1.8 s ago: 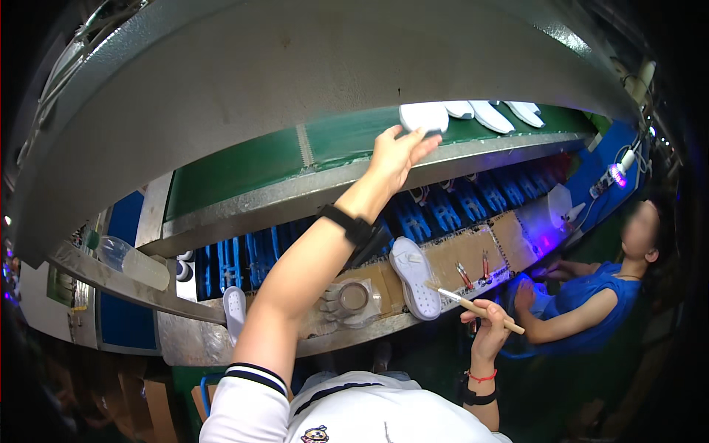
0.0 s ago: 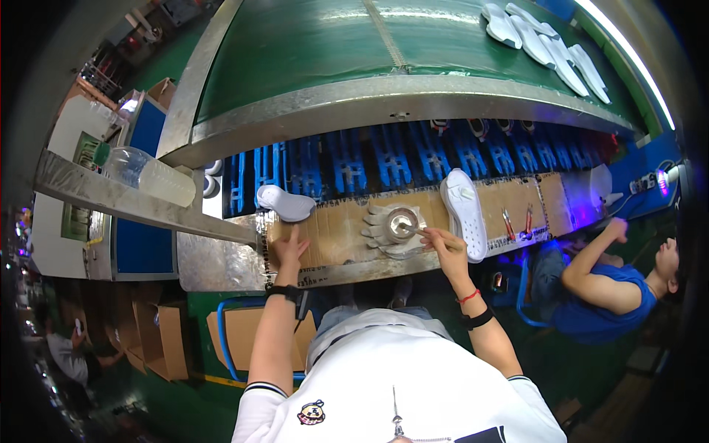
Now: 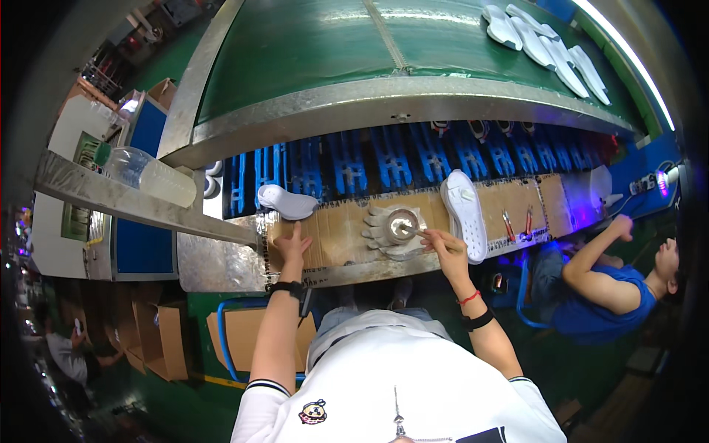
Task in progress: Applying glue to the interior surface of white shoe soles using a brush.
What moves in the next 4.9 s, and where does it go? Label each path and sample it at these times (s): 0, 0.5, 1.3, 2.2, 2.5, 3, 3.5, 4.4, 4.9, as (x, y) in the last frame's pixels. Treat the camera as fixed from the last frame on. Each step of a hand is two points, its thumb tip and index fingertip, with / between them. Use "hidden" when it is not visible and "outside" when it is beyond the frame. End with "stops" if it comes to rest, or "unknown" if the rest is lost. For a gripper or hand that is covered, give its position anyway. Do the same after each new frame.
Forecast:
wooden-handled glue brush: (428, 236) (433, 241) (434, 264) (438, 268) (445, 265) (543, 274) (525, 281) (439, 250) (441, 251)
white shoe sole: (287, 203) (294, 189) (346, 187) (351, 189) (358, 184) (500, 96) (513, 47) stops
left hand: (298, 222)/(291, 231) (313, 204)/(290, 213) (329, 244)/(319, 223) (347, 245)/(334, 220) (353, 241)/(340, 214) (474, 122)/(460, 109) (491, 82)/(484, 70) (324, 265)/(327, 262) (331, 267)/(334, 262)
right hand: (434, 235)/(426, 232) (436, 240)/(430, 237) (445, 257)/(429, 255) (441, 260)/(428, 260) (449, 256)/(435, 255) (559, 279)/(543, 265) (534, 280)/(521, 270) (439, 245)/(428, 240) (436, 248)/(427, 238)

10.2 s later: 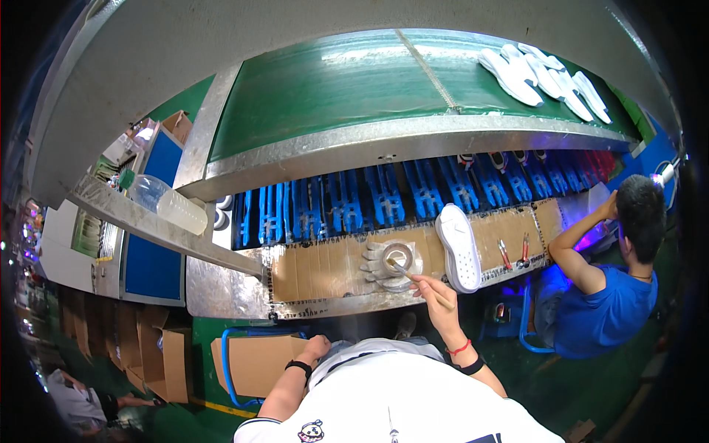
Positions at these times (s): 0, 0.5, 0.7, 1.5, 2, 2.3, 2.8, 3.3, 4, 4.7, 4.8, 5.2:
wooden-handled glue brush: (421, 282) (418, 282) (418, 282) (417, 279) (418, 277) (417, 275) (411, 283) (402, 284) (391, 286) (388, 292) (387, 292) (390, 286)
stack of white shoe soles: hidden hidden hidden hidden hidden hidden (202, 276) (204, 273) (175, 288) (179, 278) (181, 282) (211, 309)
left hand: (328, 345)/(328, 344) (328, 345)/(325, 344) (328, 345)/(325, 345) (323, 342)/(322, 341) (324, 343)/(321, 345) (297, 330)/(299, 335) (205, 302)/(213, 303) (215, 281)/(221, 289) (181, 314)/(186, 309) (187, 297)/(194, 296) (193, 301)/(200, 299) (223, 333)/(226, 329)
right hand: (423, 283)/(415, 277) (421, 283)/(412, 277) (420, 282)/(411, 276) (417, 279)/(411, 273) (417, 275)/(410, 272) (419, 273)/(412, 270) (412, 279)/(406, 279) (402, 284)/(397, 281) (385, 282)/(381, 280) stops

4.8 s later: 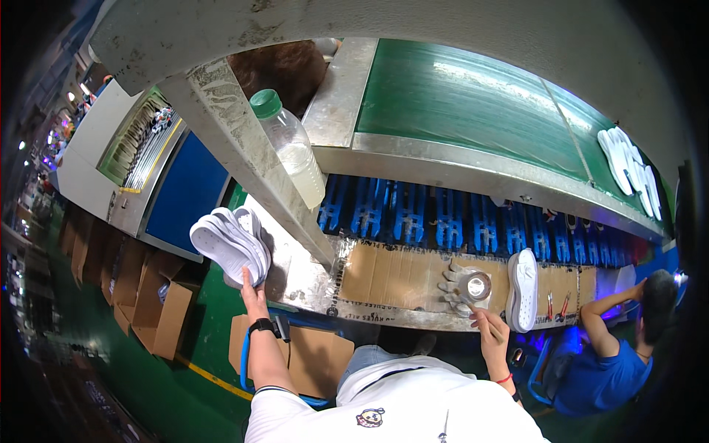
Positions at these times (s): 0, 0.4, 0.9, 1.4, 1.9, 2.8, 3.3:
wooden-handled glue brush: (483, 319) (485, 314) (492, 309) (499, 307) (496, 304) (493, 299) (491, 300)
stack of white shoe soles: (233, 245) (262, 284) (322, 310) (384, 292) (403, 269) (367, 271) (413, 259)
white shoe sole: hidden hidden hidden hidden hidden (334, 265) (354, 260)
left hand: (243, 270)/(248, 268) (270, 315)/(270, 309) (324, 347)/(318, 334) (365, 328)/(361, 318) (377, 304)/(374, 294) (324, 292)/(321, 287) (358, 301)/(351, 281)
right hand: (480, 314)/(475, 310) (482, 310)/(477, 306) (493, 306)/(487, 303) (499, 305)/(493, 301) unknown

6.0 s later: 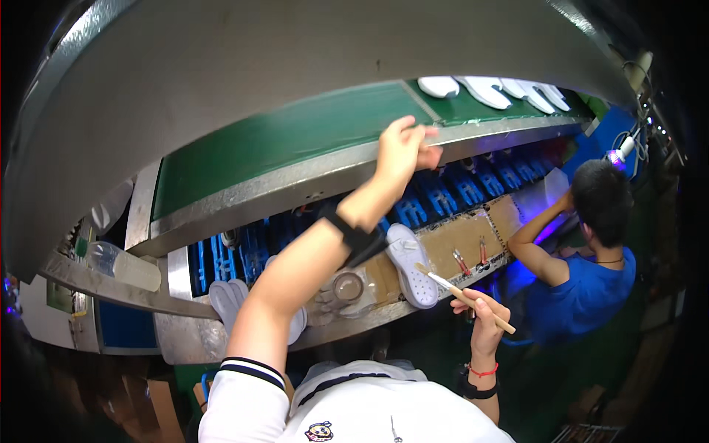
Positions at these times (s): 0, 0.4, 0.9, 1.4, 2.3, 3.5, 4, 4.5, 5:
wooden-handled glue brush: (465, 298) (412, 311) (389, 318) (360, 341) (369, 329) (492, 291) (386, 298) (373, 292) (371, 291)
white shoe sole: hidden (289, 302) (291, 305) (272, 280) (278, 276) (415, 89) stops
white shoe sole: hidden (222, 317) (222, 317) (222, 317) (222, 317) (222, 317) (230, 316) (220, 314) (240, 283)
left hand: (428, 133)/(419, 122) (277, 321)/(262, 311) (269, 319)/(263, 313) (286, 323)/(264, 307) (291, 324)/(265, 310) (427, 135)/(393, 118) (242, 333)/(223, 330) (233, 346)/(229, 336) (269, 322)/(259, 306)
right hand: (481, 300)/(465, 291) (420, 307)/(408, 303) (398, 313)/(386, 310) (366, 339)/(352, 336) (370, 329)/(359, 328) (513, 300)/(497, 286) (385, 297)/(379, 292) (368, 292)/(364, 290) (376, 291)/(371, 288)

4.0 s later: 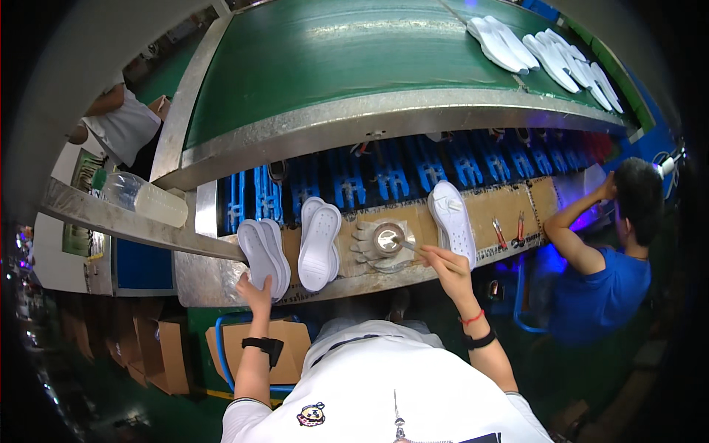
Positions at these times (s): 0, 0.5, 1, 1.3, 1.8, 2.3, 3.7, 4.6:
wooden-handled glue brush: (432, 257) (415, 249) (416, 247) (423, 270) (410, 276) (425, 271) (434, 275) (412, 287)
white shoe sole: (258, 258) (249, 256) (284, 223) (315, 199) (326, 194) (335, 193) (467, 38) (467, 38)
white shoe sole: (319, 247) (319, 247) (319, 247) (319, 247) (319, 247) (319, 247) (316, 247) (318, 208)
left hand: (267, 278)/(247, 273) (257, 291)/(254, 280) (305, 268)/(296, 249) (334, 254)/(322, 230) (342, 252)/(328, 224) (348, 251)/(335, 225) (305, 273)/(294, 263) (329, 264)/(316, 239)
right hand: (431, 255)/(425, 249) (411, 247)/(406, 245) (422, 247)/(415, 244) (431, 266)/(418, 260) (419, 274)/(406, 268) (430, 271)/(417, 266) (445, 274)/(432, 267) (410, 283)/(397, 278)

